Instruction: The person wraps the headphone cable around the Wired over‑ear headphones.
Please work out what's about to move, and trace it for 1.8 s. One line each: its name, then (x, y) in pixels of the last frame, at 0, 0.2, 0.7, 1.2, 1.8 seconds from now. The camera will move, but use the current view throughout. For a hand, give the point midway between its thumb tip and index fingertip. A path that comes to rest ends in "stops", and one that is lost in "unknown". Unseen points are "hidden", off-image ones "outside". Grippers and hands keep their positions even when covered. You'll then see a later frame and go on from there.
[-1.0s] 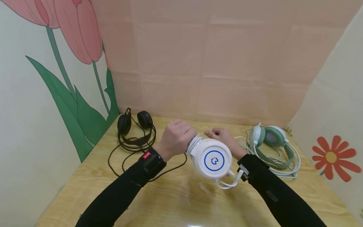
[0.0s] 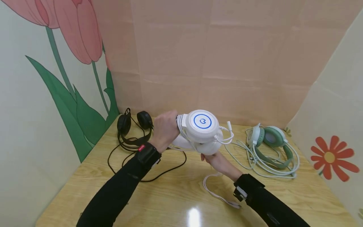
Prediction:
white over-ear headphones: (194, 132) (190, 130) (185, 128) (190, 127) hidden
left hand: (187, 121) (184, 120) (178, 119) (183, 117) unknown
right hand: (212, 155) (213, 158) (221, 160) (213, 156) unknown

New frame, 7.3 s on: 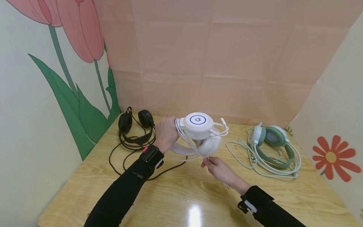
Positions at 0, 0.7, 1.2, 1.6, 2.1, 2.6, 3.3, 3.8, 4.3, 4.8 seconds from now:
white over-ear headphones: (193, 136) (191, 138) (191, 140) (195, 142) (201, 145) (206, 147) (211, 148) (212, 145) (211, 142) (211, 141)
left hand: (188, 125) (185, 131) (186, 134) (189, 137) (196, 141) (201, 143) (205, 145) (206, 144) (205, 141) (205, 140)
right hand: (213, 163) (215, 157) (219, 161) (224, 148) (230, 140) (234, 140) (236, 142) (237, 138) (236, 136) (236, 135)

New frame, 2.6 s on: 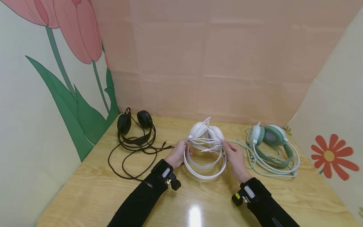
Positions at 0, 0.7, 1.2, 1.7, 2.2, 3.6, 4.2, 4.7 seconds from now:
white over-ear headphones: (205, 148) (210, 148) (211, 145) (210, 142) stops
left hand: (200, 143) (204, 145) (205, 144) (204, 141) (204, 141) (190, 138) (165, 130) (164, 136)
right hand: (233, 140) (235, 142) (236, 138) (235, 136) (235, 135) (220, 155) (217, 156) (217, 156)

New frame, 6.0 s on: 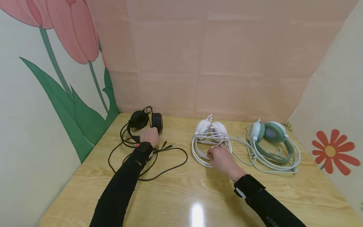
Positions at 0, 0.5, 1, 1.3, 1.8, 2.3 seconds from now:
black over-ear headphones: (144, 127) (149, 126) (160, 125) (167, 126) (168, 125) (170, 123)
left hand: (166, 136) (169, 134) (168, 129) (170, 127) (169, 122) (168, 117)

